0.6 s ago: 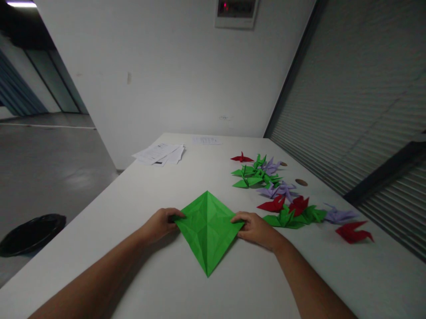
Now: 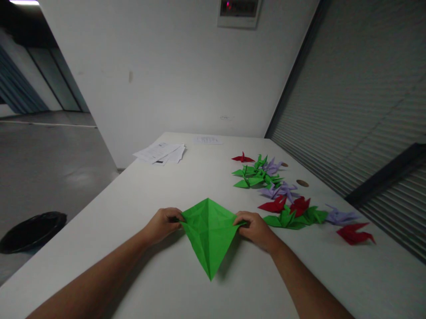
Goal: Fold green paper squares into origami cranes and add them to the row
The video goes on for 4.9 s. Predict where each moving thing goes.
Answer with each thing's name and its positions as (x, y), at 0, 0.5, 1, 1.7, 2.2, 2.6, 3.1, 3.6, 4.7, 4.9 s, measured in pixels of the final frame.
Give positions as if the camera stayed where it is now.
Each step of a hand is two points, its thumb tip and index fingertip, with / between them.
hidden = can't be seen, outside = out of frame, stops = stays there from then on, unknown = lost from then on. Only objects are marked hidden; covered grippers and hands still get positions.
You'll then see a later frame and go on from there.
green origami paper: (209, 230) (207, 227) (208, 232) (204, 222) (203, 223) (204, 223) (204, 216) (203, 221) stops
left hand: (182, 226)/(184, 225) (185, 219)/(184, 213) (187, 218)/(186, 209) (187, 229)/(190, 215) (185, 224)/(191, 216) (186, 220)/(191, 219) (188, 219)/(186, 210) (187, 224)/(189, 212) (190, 225)/(196, 225) (189, 223)/(193, 219)
right hand: (239, 230)/(234, 227) (232, 233)/(233, 227) (228, 233)/(223, 218) (222, 230)/(219, 217) (221, 228)/(215, 220) (221, 225)/(216, 223) (223, 222)/(221, 213) (221, 228)/(217, 211) (219, 226)/(214, 227) (220, 223)/(215, 218)

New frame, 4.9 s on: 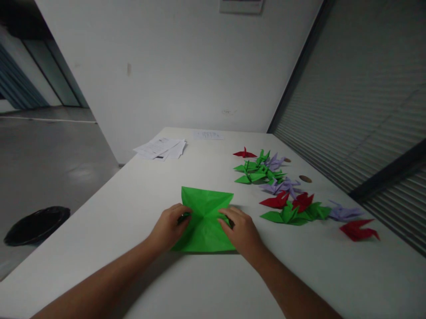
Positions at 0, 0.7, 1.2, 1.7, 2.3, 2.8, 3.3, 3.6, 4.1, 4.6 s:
green origami paper: (204, 219) (208, 206) (208, 213) (208, 211) (207, 211) (207, 213) (203, 215) (201, 216) stops
left hand: (189, 219)/(193, 214) (193, 212)/(192, 204) (192, 215)/(192, 206) (192, 214)/(188, 205) (195, 223)/(198, 206) (196, 229)/(205, 213) (200, 230)/(206, 215) (197, 216)/(202, 212) (190, 208)/(202, 215) (192, 213)/(197, 204)
right hand: (221, 219)/(216, 214) (228, 209)/(238, 191) (222, 221)/(221, 206) (221, 217)/(221, 203) (223, 210)/(221, 208) (221, 210)/(220, 206) (217, 214)/(215, 210) (220, 214)/(217, 213) (219, 219)/(214, 221) (223, 215)/(219, 218)

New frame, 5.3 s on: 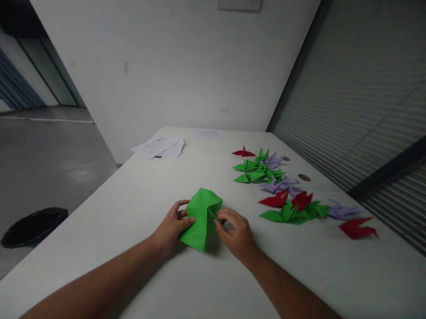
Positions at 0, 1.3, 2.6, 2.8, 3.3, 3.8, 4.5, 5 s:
green origami paper: (202, 216) (206, 206) (203, 221) (205, 226) (205, 240) (207, 227) stops
left hand: (198, 218)/(190, 204) (198, 229)/(196, 210) (195, 225)/(199, 227) (199, 225)/(197, 229) (205, 233)/(202, 223) (202, 226)/(195, 218) (196, 218)/(187, 215) (192, 222)/(188, 223)
right hand: (217, 219)/(216, 224) (218, 223)/(216, 227) (214, 228)/(211, 231) (215, 224)/(216, 227) (209, 230)/(213, 219) (212, 221)/(216, 216) (216, 216)/(220, 215) (216, 219)/(220, 218)

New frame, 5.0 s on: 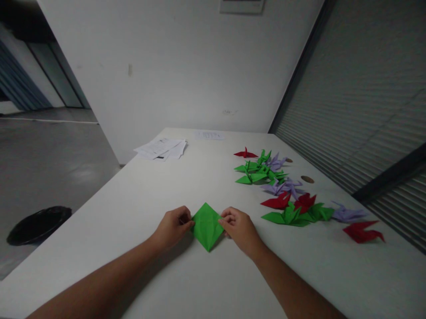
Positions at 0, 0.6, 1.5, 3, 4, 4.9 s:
green origami paper: (207, 226) (208, 236) (210, 233) stops
left hand: (193, 223)/(190, 224) (202, 243)/(214, 235) (206, 251)/(212, 222) (201, 243)/(211, 234) (202, 246)/(215, 244) unknown
right hand: (218, 220)/(221, 219) (213, 241)/(203, 228) (227, 244)/(215, 233) (227, 239)/(214, 231) (218, 229)/(214, 221) (218, 235)/(211, 235)

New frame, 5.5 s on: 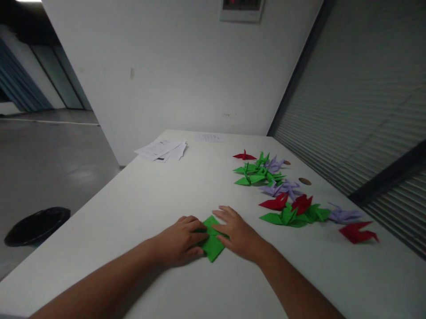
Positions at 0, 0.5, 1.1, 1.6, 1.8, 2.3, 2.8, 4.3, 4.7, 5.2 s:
green origami paper: (212, 237) (213, 233) (212, 233) (211, 233) (211, 235) (211, 234) (212, 234) (211, 227) (211, 225) (216, 216)
left hand: (204, 255)/(211, 239) (204, 251)/(213, 238) (200, 243)/(212, 239) (199, 244)/(214, 241) (199, 246)/(214, 244) (192, 248)/(210, 235) (196, 254)/(207, 248) (197, 249)/(209, 240) (197, 249)/(210, 240) (197, 249)/(210, 233)
right hand: (219, 236)/(211, 230) (226, 239)/(214, 229) (218, 255)/(211, 242) (215, 242)/(211, 242) (213, 236)/(212, 238) (212, 234)/(217, 234) (223, 233)/(229, 229) (224, 221)/(225, 223) (225, 219)/(228, 222) (230, 211)/(230, 209)

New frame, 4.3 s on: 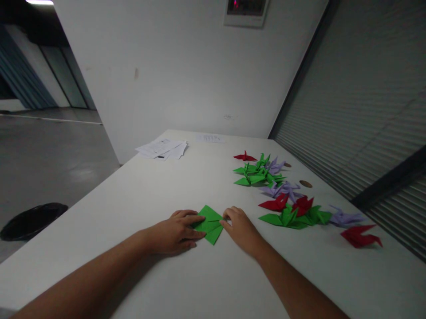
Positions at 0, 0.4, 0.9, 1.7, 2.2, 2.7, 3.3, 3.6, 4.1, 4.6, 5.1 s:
green origami paper: (209, 224) (209, 223) (214, 213) (207, 223) (210, 227) (208, 224) (208, 223) (206, 217) (205, 218) (205, 217) (206, 224)
left hand: (194, 246)/(206, 237) (194, 246)/(207, 238) (194, 246)/(207, 230) (197, 245)/(209, 239) (194, 244)/(207, 241) (194, 243)/(203, 246) (195, 249)/(207, 244) (194, 243)/(208, 238) (194, 241)/(208, 241) (193, 240)/(206, 240) (193, 233)/(199, 221)
right hand: (223, 219)/(223, 221) (224, 218)/(227, 220) (229, 208)/(229, 207) (216, 237)/(214, 242) (226, 236)/(212, 231) (215, 224)/(218, 227) (218, 220)/(221, 223) (216, 229)/(210, 229) (216, 259)/(206, 225) (219, 251)/(211, 219) (215, 273)/(204, 241)

